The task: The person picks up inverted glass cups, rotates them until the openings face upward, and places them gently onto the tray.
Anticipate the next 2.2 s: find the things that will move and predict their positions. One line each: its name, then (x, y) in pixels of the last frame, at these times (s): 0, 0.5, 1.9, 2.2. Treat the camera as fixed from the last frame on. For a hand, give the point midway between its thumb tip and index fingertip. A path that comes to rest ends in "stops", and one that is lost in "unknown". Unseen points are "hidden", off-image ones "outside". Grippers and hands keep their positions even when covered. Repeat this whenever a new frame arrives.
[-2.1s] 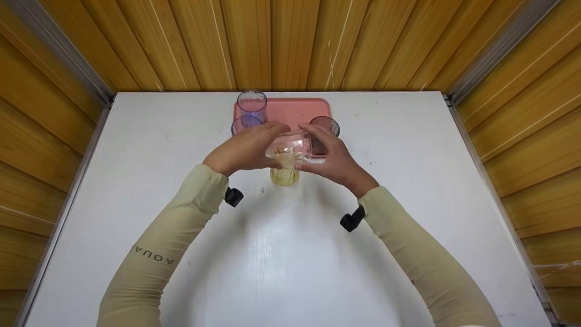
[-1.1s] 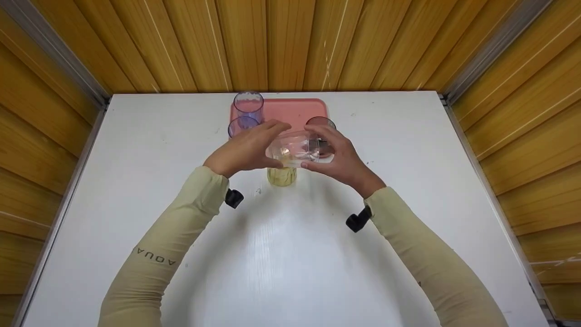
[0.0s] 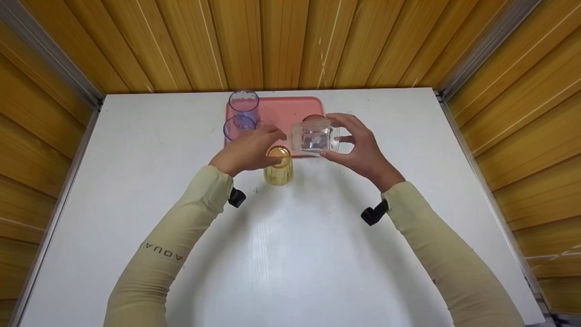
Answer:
clear glass cup: (315, 137) (319, 130) (327, 115) (329, 113)
right hand: (327, 137) (332, 131) (340, 113) (341, 112)

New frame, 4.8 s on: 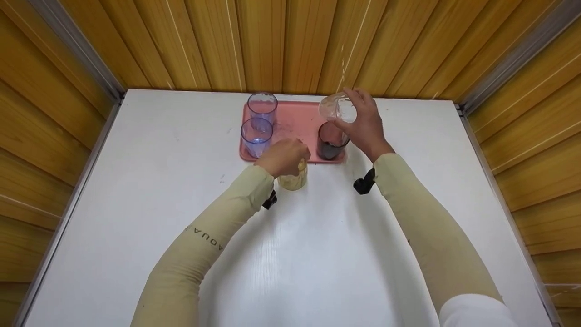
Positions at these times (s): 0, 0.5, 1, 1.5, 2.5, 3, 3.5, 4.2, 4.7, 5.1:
clear glass cup: (338, 108) (336, 106) (333, 105) (334, 103) (332, 107) (327, 112) stops
right hand: (341, 106) (340, 101) (336, 99) (335, 98) (332, 101) (330, 105) (327, 107) (324, 107) (327, 108) (322, 111)

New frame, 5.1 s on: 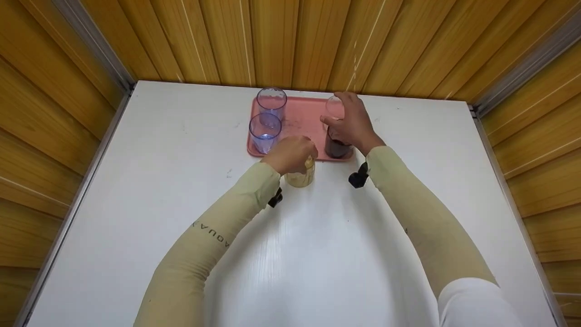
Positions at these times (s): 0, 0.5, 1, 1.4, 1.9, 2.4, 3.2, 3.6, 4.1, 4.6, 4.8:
right hand: (332, 108) (328, 112) (327, 119) (329, 121) (326, 133) (324, 143) (319, 159) (318, 164) (312, 170) stops

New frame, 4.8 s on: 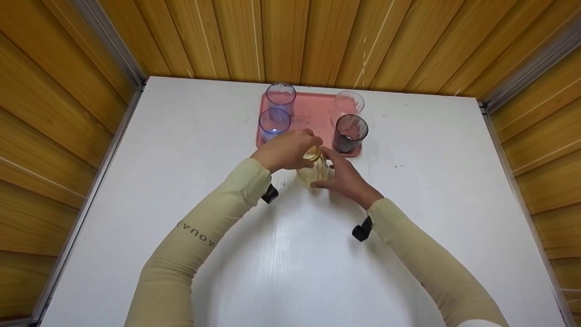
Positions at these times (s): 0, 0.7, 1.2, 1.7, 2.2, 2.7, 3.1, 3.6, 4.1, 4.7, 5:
yellow glass cup: (313, 167) (316, 161) (320, 160) (319, 159) (316, 156) (319, 157) (319, 157) (318, 156) (317, 152) (320, 144) (318, 143)
left hand: (322, 162) (322, 157) (325, 159) (323, 159) (315, 156) (321, 160) (322, 164) (322, 161) (321, 157) (328, 150) (327, 149)
right hand: (319, 168) (319, 164) (321, 164) (321, 163) (320, 161) (323, 161) (323, 161) (324, 158) (327, 152) (335, 142) (335, 140)

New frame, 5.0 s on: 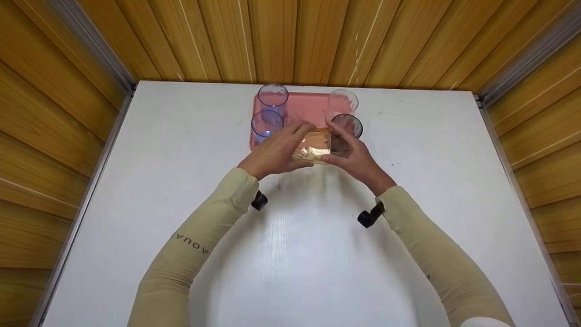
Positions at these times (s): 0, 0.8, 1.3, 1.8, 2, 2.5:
yellow glass cup: (311, 144) (312, 142) (314, 138) (312, 132) stops
left hand: (321, 150) (319, 148) (313, 146) (307, 146) (304, 146) (299, 151)
right hand: (329, 141) (324, 141) (318, 139) (312, 133) (310, 132) (306, 131)

